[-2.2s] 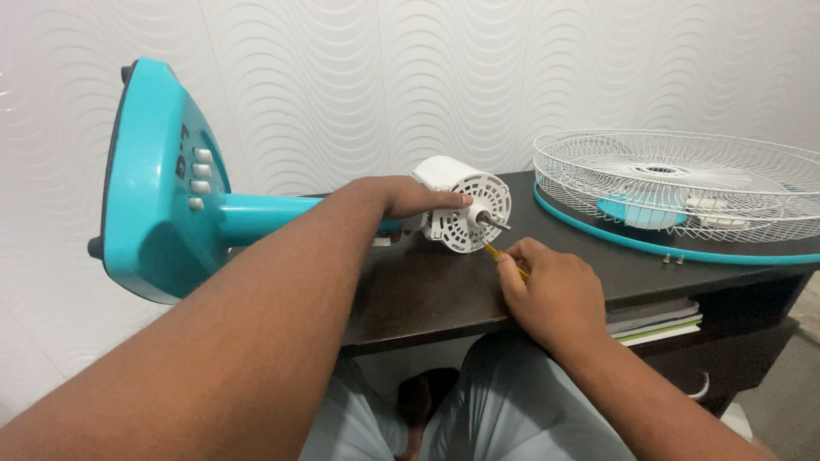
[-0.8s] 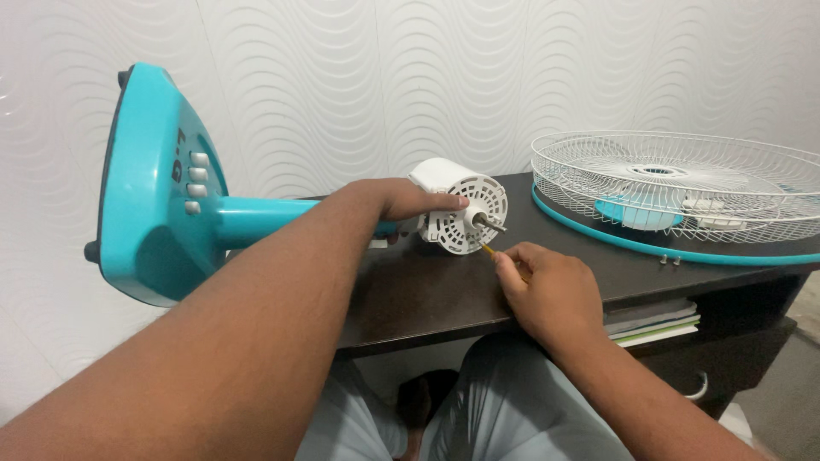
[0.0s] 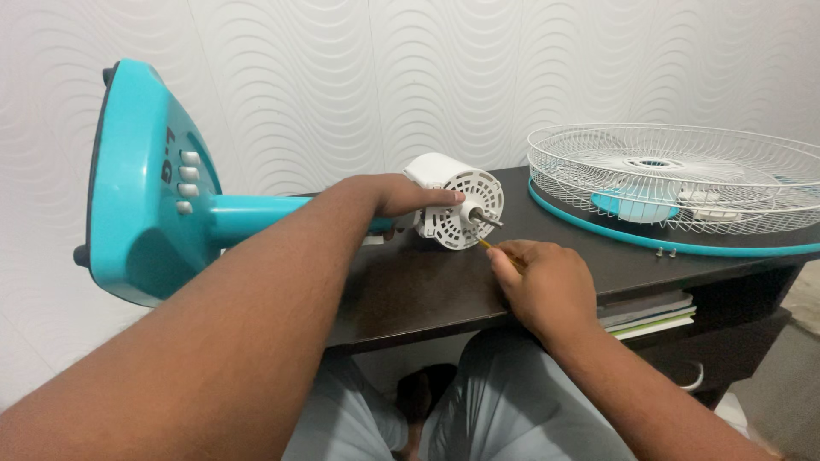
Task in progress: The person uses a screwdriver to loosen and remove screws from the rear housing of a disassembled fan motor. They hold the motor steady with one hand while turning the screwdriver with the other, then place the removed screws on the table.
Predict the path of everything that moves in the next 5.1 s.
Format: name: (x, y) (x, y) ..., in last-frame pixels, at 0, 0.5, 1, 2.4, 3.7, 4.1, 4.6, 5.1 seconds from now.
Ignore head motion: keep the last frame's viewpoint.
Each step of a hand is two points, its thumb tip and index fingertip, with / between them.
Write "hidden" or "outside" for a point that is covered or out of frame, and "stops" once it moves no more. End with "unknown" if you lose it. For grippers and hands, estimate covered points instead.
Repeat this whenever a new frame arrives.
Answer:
right hand: (490, 251)/(495, 248) (483, 248)/(495, 241) (494, 250)/(508, 248) (492, 253)/(505, 250) (497, 265)/(492, 257) (484, 248)/(510, 243) (492, 259)/(499, 248) (498, 257)/(506, 261)

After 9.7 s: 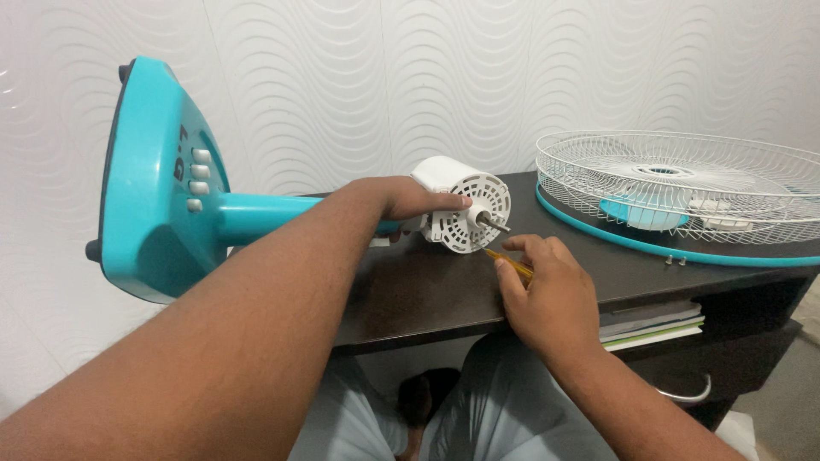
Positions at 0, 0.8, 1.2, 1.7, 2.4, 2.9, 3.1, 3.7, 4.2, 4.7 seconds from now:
yellow-handled screwdriver: (501, 257) (545, 232) (517, 226) (517, 221) (516, 215) (683, 225) (771, 226) (770, 246) stops
small metal screw: hidden hidden hidden hidden hidden (632, 230) (704, 236) (695, 253) (693, 257) (692, 259)
right hand: (501, 262)/(510, 247) (528, 250)/(521, 246) (488, 262)/(499, 257) (468, 245)/(491, 246) (489, 242)/(507, 246) (640, 240)/(642, 239) (716, 241)/(722, 241) (706, 260)/(710, 259) stops

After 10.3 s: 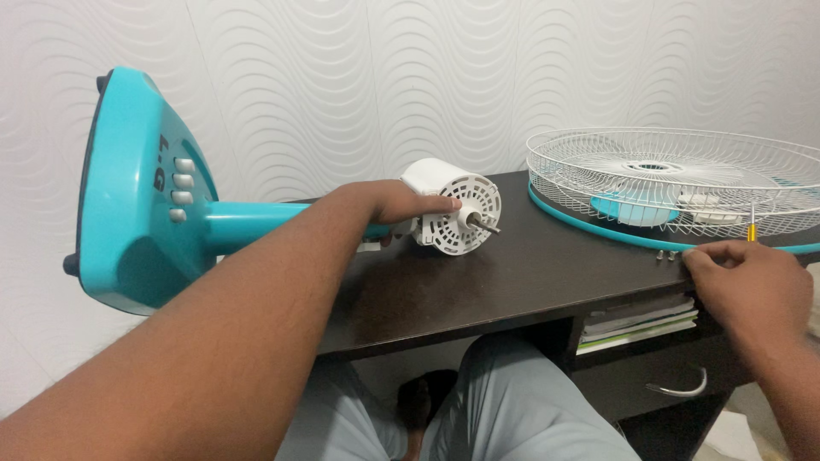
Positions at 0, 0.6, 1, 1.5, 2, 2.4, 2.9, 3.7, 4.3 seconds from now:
yellow-handled screwdriver: (752, 234) (740, 234) (737, 234) (740, 233) (757, 235) (760, 230) (734, 222) (728, 220) (729, 216)
right hand: (694, 255)/(706, 264) (702, 264)/(689, 253) (707, 268)/(681, 256) (694, 267)/(697, 262) (704, 260)/(714, 265) (700, 262)/(706, 254) (692, 266)/(690, 261) (697, 257)/(693, 261) (692, 260)/(693, 259)

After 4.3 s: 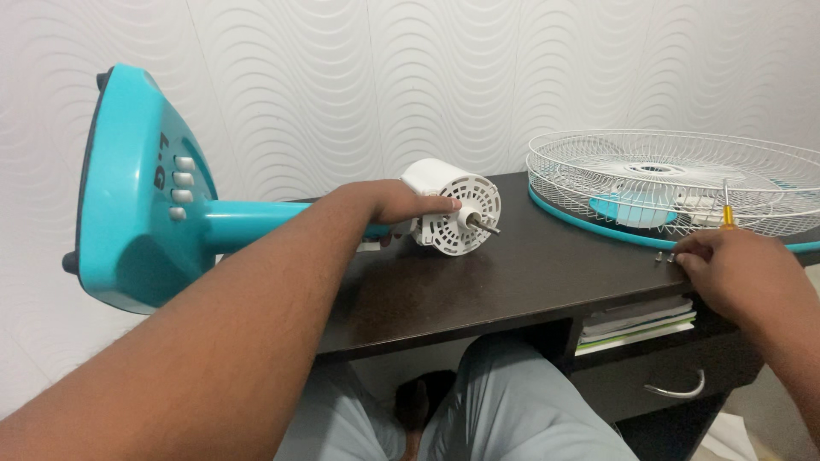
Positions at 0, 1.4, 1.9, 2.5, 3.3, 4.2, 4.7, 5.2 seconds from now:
yellow-handled screwdriver: (728, 216) (758, 200) (522, 230) (481, 226) (491, 229) (480, 234) stops
left hand: (459, 211)/(413, 224) (455, 210)/(419, 230) (460, 204)/(432, 219) (463, 204)/(432, 220) (459, 197)/(427, 220) (456, 201)/(422, 225) (456, 199)/(423, 214) (458, 200)/(422, 229)
right hand: (690, 260)/(692, 259) (686, 228)/(683, 223) (523, 245)/(528, 223) (496, 238)/(503, 233) (493, 238)/(498, 235) (481, 234)/(493, 246) stops

